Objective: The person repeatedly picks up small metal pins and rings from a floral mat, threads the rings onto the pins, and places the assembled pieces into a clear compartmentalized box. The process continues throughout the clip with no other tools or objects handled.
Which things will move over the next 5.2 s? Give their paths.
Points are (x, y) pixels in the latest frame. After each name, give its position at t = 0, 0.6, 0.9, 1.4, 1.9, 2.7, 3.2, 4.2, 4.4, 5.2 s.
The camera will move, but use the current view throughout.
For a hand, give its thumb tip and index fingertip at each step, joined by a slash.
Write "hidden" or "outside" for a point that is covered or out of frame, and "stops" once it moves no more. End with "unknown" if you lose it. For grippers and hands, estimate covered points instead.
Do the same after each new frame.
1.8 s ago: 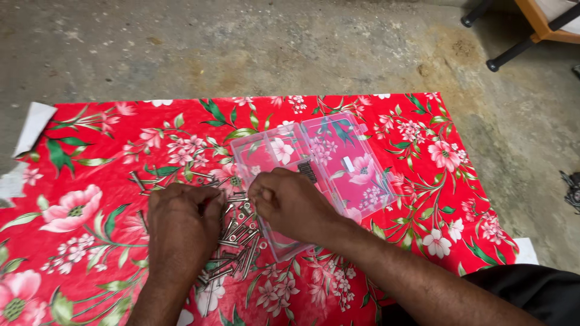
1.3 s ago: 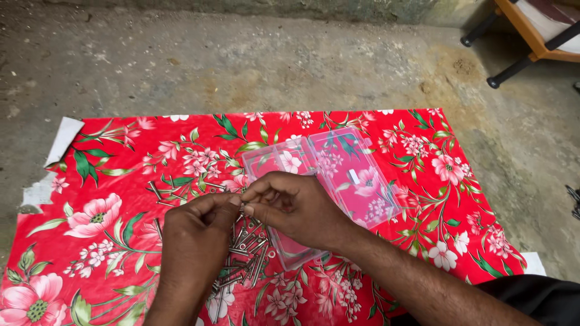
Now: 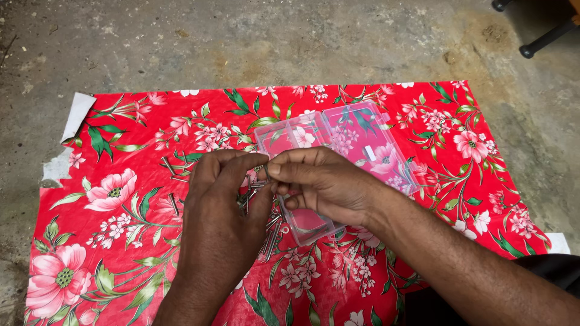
left hand: (266, 191)/(260, 158) (269, 191)/(263, 158) (269, 191)/(263, 159) (269, 192)/(263, 158) (270, 193)/(264, 160) (267, 182)/(261, 170) (264, 180)/(257, 168) (271, 191)/(268, 162) stops
right hand: (278, 166)/(268, 175) (278, 168)/(273, 173) (274, 168)/(271, 174) (274, 171)/(273, 176) (275, 172)/(271, 177) (268, 174)/(268, 165) (270, 180)/(267, 170) (274, 173)/(267, 173) stops

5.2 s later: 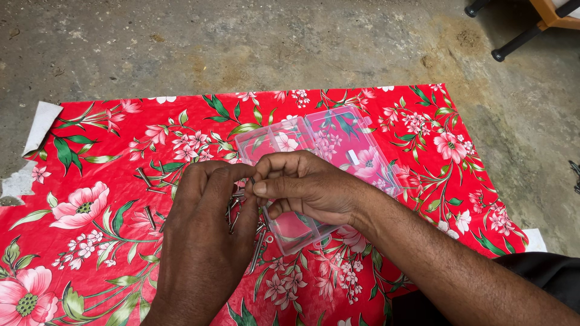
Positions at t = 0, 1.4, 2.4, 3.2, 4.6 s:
small dark metal ring piece: (252, 185) hidden (255, 183) (306, 153) hidden
left hand: (253, 196)/(248, 170) (256, 201)/(248, 172) (257, 203)/(247, 172) (251, 199)/(246, 177) (248, 202)/(248, 191)
right hand: (263, 183)/(262, 187) (260, 185)/(256, 187) (263, 182)/(250, 160) (305, 152)/(298, 150) (321, 179)/(321, 175)

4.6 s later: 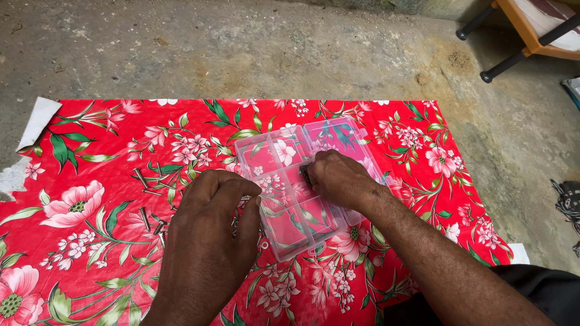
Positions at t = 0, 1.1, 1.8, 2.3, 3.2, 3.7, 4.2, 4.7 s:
left hand: (251, 205)/(251, 194) (236, 195)/(235, 183) (171, 219)/(177, 209) (157, 254)/(175, 226) (210, 245)/(224, 199) (228, 224)/(236, 173) (221, 238)/(224, 228) (229, 228)/(235, 195)
right hand: (318, 186)/(318, 182) (317, 182)/(315, 179) (245, 222)/(238, 207) (266, 268)/(234, 243) (261, 268)/(245, 222) (258, 268)/(243, 224) (257, 269)/(242, 245) (260, 261)/(250, 249)

